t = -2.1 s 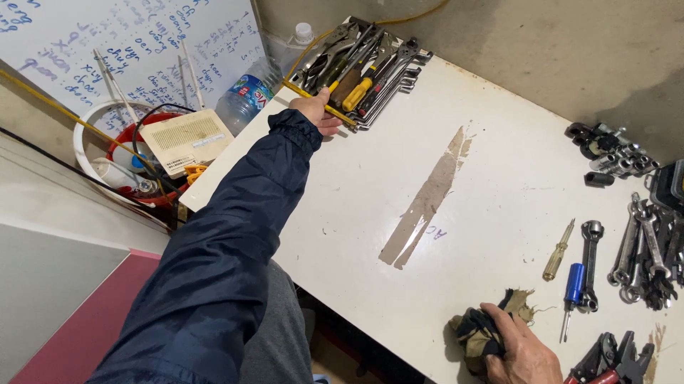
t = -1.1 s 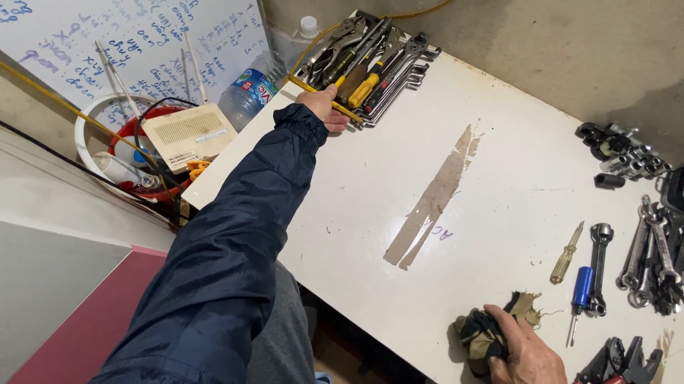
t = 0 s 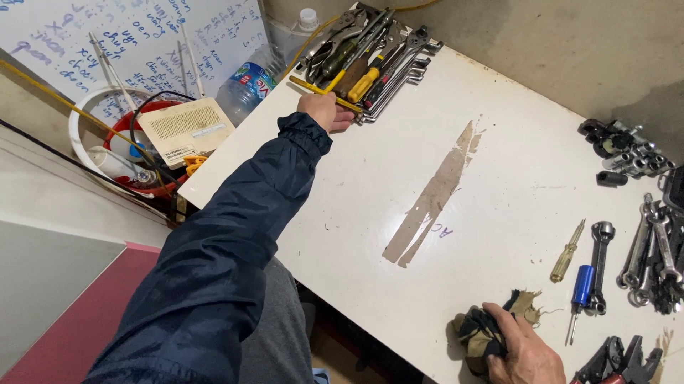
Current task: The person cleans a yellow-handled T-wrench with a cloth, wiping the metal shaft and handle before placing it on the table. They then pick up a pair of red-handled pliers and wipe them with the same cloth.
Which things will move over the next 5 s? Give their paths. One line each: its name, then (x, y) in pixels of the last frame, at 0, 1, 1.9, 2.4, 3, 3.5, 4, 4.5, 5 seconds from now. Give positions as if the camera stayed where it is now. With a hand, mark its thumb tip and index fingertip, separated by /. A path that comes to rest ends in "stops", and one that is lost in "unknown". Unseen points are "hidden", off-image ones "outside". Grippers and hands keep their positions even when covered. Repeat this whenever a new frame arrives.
black and khaki cloth: (489, 331) (489, 330) (507, 336) stops
left hand: (333, 94)/(340, 109) (333, 95)/(330, 106) (460, 261)/(449, 269) (420, 182)/(422, 180) (390, 129)/(383, 168) (406, 151)/(402, 170) (416, 158)/(410, 176) (419, 163)/(413, 179) (417, 165)/(412, 183)
right hand: (495, 361)/(488, 301) (495, 358)/(486, 300) (566, 320)/(582, 303) outside outside (667, 372)/outside (604, 377)/outside (602, 374)/outside (609, 373)/outside

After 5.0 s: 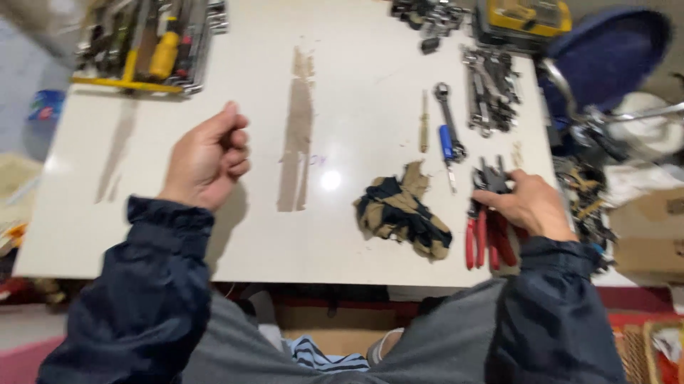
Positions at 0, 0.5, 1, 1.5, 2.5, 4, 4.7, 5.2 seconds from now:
black and khaki cloth: (402, 213) (402, 213) (402, 213) (402, 213) (402, 213) (420, 177) (371, 178) (367, 182)
red-handled pliers with black jaws: (495, 192) (495, 186) (500, 186) (518, 171) (367, 190) (354, 186) (345, 212) (340, 223)
left hand: (234, 103)/(242, 124) (234, 104)/(242, 124) (236, 105)/(244, 125) (241, 108)/(250, 127) (382, 230)/(371, 227) (356, 213)/(358, 206) (358, 226)/(359, 233) (352, 227)/(353, 239)
right hand: (474, 193)/(507, 185) (477, 183)/(507, 179) (488, 184)/(514, 172) (508, 162)/(530, 151) (365, 168)/(363, 157) (440, 158)/(434, 139) (372, 200)/(369, 175) (351, 214)/(347, 195)

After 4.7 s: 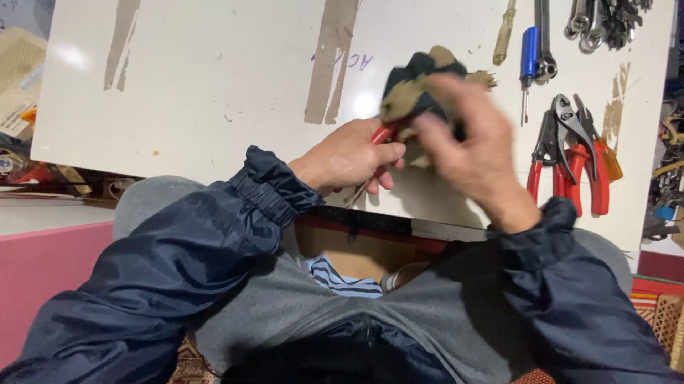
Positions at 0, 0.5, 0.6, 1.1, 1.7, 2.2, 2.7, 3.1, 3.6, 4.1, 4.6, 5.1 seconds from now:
black and khaki cloth: (427, 87) (419, 94) (418, 93) (434, 84) (463, 81) (436, 99) (454, 104) (470, 92) (427, 86) (434, 94) (449, 85) (415, 93)
red-handled pliers with black jaws: (385, 132) (376, 144) (376, 142) (398, 120) (405, 115) (403, 129) (406, 120) (415, 126) (399, 120) (402, 125) (402, 111) (394, 120)
left hand: (401, 149)/(399, 158) (392, 150)/(390, 164) (396, 148)/(391, 165) (400, 146)/(398, 155) (397, 142)/(399, 130) (389, 148)/(391, 158) (398, 152)/(409, 153) (381, 148)/(407, 117) (375, 143)/(385, 125) (381, 150)/(395, 129) (373, 139)/(387, 112) (395, 137)/(395, 128)
right hand: (425, 116)/(427, 81) (393, 134)/(392, 107) (399, 126)/(397, 101) (438, 92)/(441, 65) (460, 57)/(457, 48) (426, 95)/(423, 79) (451, 63)/(446, 59) (482, 44)/(479, 42) (417, 88)/(418, 72) (424, 81)/(425, 67) (469, 54)/(466, 46) (409, 92)/(418, 76)

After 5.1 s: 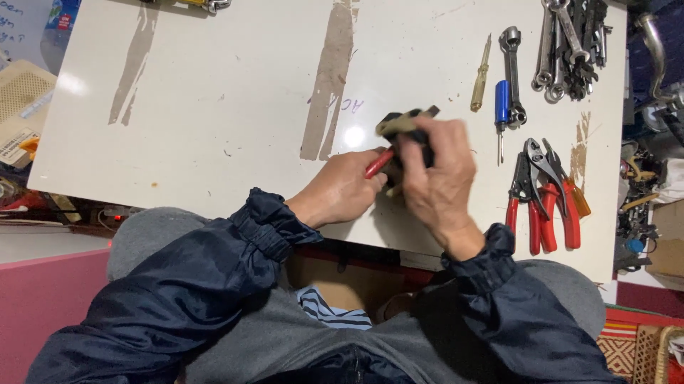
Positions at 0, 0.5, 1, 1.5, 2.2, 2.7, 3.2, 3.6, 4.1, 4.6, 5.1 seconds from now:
black and khaki cloth: (402, 137) (396, 145) (406, 156) (416, 142) (408, 133) (416, 131) (409, 128) (431, 120) (449, 108) (418, 132) (418, 135)
red-handled pliers with black jaws: (384, 159) (380, 151) (385, 134) (390, 152) (387, 151) (388, 150) (388, 147) (393, 144) (388, 146) (391, 156) (394, 153)
left hand: (384, 175)/(384, 165) (380, 168)/(377, 163) (380, 157)/(379, 139) (382, 175)/(385, 166) (381, 172)/(381, 151) (369, 175)/(374, 138) (354, 171)/(373, 131) (356, 171)/(375, 132) (362, 187)/(373, 143) (358, 181)/(381, 142) (357, 177)/(382, 140)
right hand: (396, 136)/(405, 123) (397, 138)/(400, 130) (412, 138)/(414, 132) (422, 118)/(419, 107) (407, 123)/(407, 116) (422, 116)/(416, 112) (407, 130)/(403, 120) (433, 113)/(432, 106) (457, 100)/(458, 91) (420, 108)/(418, 110) (407, 122)/(414, 106)

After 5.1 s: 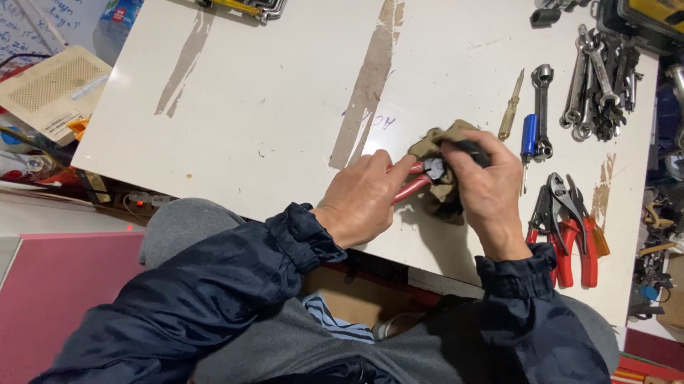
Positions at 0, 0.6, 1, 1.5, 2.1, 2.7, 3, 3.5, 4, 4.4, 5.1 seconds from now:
black and khaki cloth: (447, 160) (425, 172) (441, 168) (424, 144) (461, 135) (465, 137) (432, 147) (436, 146) (430, 151) (427, 151) (458, 169)
red-handled pliers with black jaws: (420, 175) (408, 114) (396, 118) (397, 170) (418, 165) (423, 168) (406, 175) (405, 169) (403, 171) (401, 172) (418, 181)
left hand: (381, 194)/(410, 161) (406, 152)/(405, 112) (401, 157)/(404, 139) (413, 185)/(418, 169) (421, 194)/(425, 188) (425, 196)/(431, 190) (419, 185)/(422, 188) (408, 186)/(411, 190) (402, 180)/(404, 183) (397, 185)/(402, 177) (405, 199)/(413, 189)
right hand: (438, 147)/(446, 132) (423, 155)/(437, 133) (403, 181)/(408, 155) (427, 154)/(428, 130) (474, 131)/(473, 112) (478, 135)/(479, 122) (442, 153)/(438, 139) (442, 145)/(441, 133) (435, 149)/(435, 138) (436, 156)/(432, 145) (483, 127)/(491, 114)

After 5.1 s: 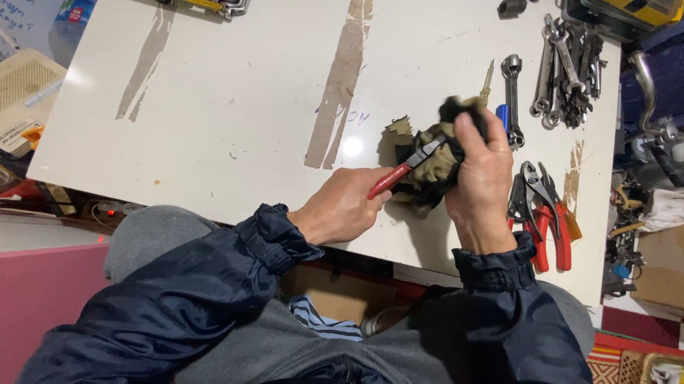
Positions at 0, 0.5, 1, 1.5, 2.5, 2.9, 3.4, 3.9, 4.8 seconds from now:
black and khaki cloth: (436, 160) (420, 141) (436, 163) (421, 171) (413, 163) (426, 171) (400, 148) (386, 152) (401, 158)
red-handled pliers with black jaws: (398, 174) (393, 173) (394, 173) (397, 177) (391, 170) (396, 174) (381, 172) (374, 171) (385, 162)
left hand: (385, 193)/(393, 182) (387, 189)/(395, 183) (382, 192)/(388, 192) (380, 195)/(391, 189) (372, 187)/(386, 176) (382, 193)/(393, 186) (371, 185)/(380, 173) (365, 183)/(372, 172) (359, 177)/(375, 162)
right hand: (458, 117)/(465, 103) (422, 131)/(420, 117) (479, 115)/(462, 108) (430, 120)/(434, 119) (420, 136)/(420, 127) (463, 120)/(462, 111) (400, 153)/(397, 137) (386, 157)/(386, 139) (412, 146)/(404, 128)

